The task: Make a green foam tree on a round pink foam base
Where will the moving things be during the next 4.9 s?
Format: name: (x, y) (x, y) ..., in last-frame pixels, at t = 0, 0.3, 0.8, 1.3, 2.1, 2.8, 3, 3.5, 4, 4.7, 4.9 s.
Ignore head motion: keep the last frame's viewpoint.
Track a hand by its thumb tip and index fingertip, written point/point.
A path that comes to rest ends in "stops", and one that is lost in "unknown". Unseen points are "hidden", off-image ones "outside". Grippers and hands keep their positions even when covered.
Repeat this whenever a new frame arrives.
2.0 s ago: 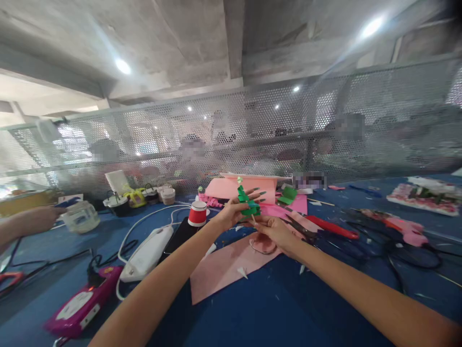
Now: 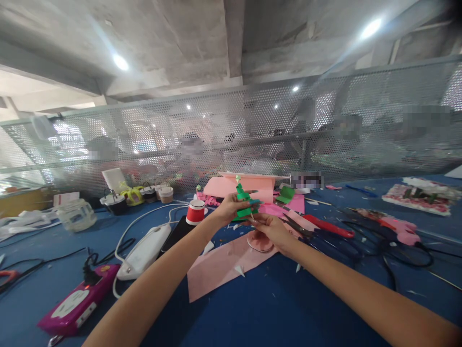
green foam spiral tree on a stick: (243, 199) (242, 199) (245, 197) (250, 194) (247, 195) (254, 194) (255, 194) (247, 197) (252, 194) stops
left hand: (253, 204)/(255, 190) (254, 205)/(254, 190) (252, 208)/(257, 194) (252, 210)/(255, 199) (248, 197)/(255, 193) (258, 213)/(260, 198) (251, 208)/(254, 195) (252, 213)/(256, 198) (249, 210)/(252, 199) (263, 213)/(260, 212) (262, 213)/(259, 210)
right hand: (250, 221)/(245, 218) (250, 221)/(245, 218) (251, 220)/(246, 216) (253, 217)/(250, 213) (251, 219)/(247, 214) (254, 217)/(254, 215) (255, 216)/(254, 211) (251, 221)/(248, 216) (254, 216)/(251, 212) (256, 217)/(255, 214) (255, 217)/(254, 215)

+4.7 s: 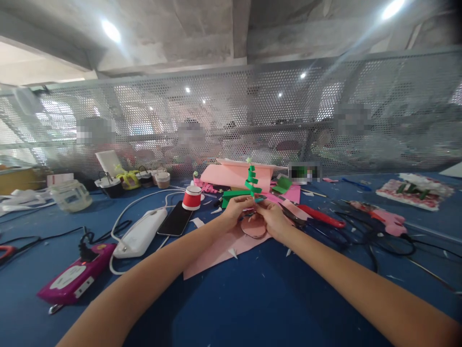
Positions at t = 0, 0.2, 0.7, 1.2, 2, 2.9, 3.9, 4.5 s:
green foam spiral tree on a stick: (252, 181) (251, 182) (237, 182) (236, 180) (248, 186) stops
left hand: (257, 201)/(255, 200) (256, 200)/(254, 198) (244, 192)/(243, 193) (239, 192)/(231, 186) (250, 199)/(244, 189) stops
right hand: (251, 204)/(250, 202) (250, 204)/(249, 203) (246, 209)/(249, 204) (246, 211)/(252, 207) (263, 194)/(259, 194) (269, 189)/(261, 189) (274, 185)/(262, 188) (277, 184)/(262, 186)

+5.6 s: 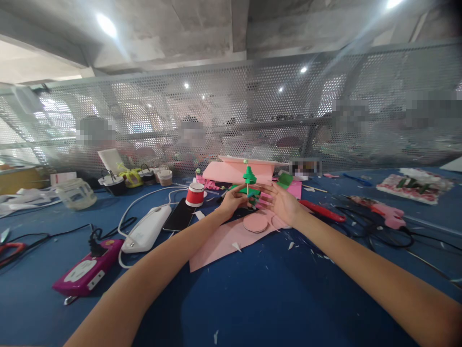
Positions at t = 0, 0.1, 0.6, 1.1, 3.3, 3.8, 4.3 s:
pink hot glue gun: (386, 213) (386, 213) (386, 213) (386, 213) (383, 211) (374, 174) (311, 185)
right hand: (272, 184)/(262, 186) (272, 184)/(261, 185) (272, 184)/(262, 187) (271, 187)/(267, 188) (363, 203)/(389, 209) (368, 176)/(360, 186) (300, 195)/(315, 202)

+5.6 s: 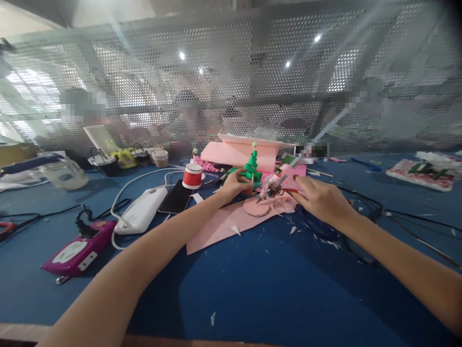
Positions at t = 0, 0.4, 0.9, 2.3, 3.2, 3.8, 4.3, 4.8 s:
green foam spiral tree on a stick: (253, 165) (253, 165) (253, 165) (253, 165) (252, 166) (251, 166) (241, 164) (244, 162)
pink hot glue gun: (287, 180) (286, 181) (287, 180) (287, 181) (287, 181) (291, 177) (339, 168) (368, 184)
right hand: (293, 190)/(292, 182) (293, 190)/(292, 182) (291, 191)/(294, 181) (294, 191)/(292, 185) (294, 190)/(294, 181) (295, 188)/(300, 177) (330, 171)/(345, 174) (348, 171)/(378, 160)

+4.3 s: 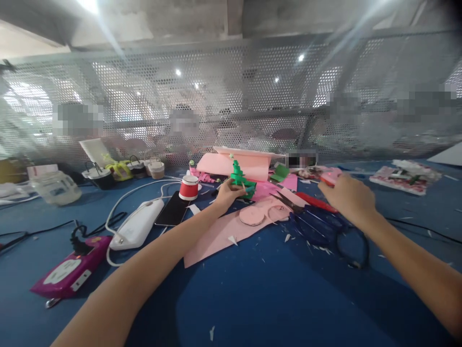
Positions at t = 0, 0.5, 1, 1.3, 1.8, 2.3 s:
green foam spiral tree on a stick: (237, 175) (239, 173) (231, 176) (232, 176) (239, 177) (245, 185)
pink hot glue gun: (327, 177) (354, 191) (360, 200) stops
left hand: (250, 192)/(244, 182) (252, 191)/(243, 179) (245, 193)/(234, 183) (247, 192)/(239, 180) (249, 197)/(238, 179) (253, 205)/(243, 196)
right hand: (319, 180)/(333, 182) (335, 180)/(360, 169) (317, 189)/(338, 173) (311, 191)/(329, 172) (285, 200)/(287, 185) (294, 195)/(297, 182)

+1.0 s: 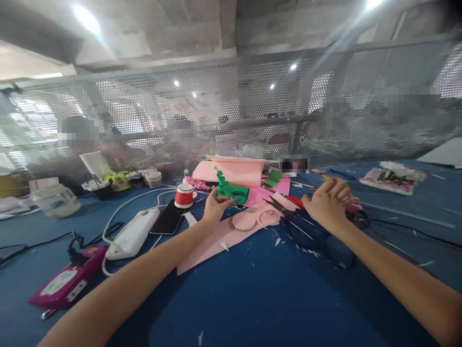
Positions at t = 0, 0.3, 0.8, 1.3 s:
green foam spiral tree on a stick: (223, 184) (223, 184) (230, 184) (236, 192)
left hand: (237, 200)/(226, 190) (238, 199)/(231, 188) (240, 204)/(230, 187) (244, 212)/(235, 203)
right hand: (306, 194)/(324, 177) (300, 195)/(315, 176) (275, 206)/(275, 191) (283, 200)/(284, 188)

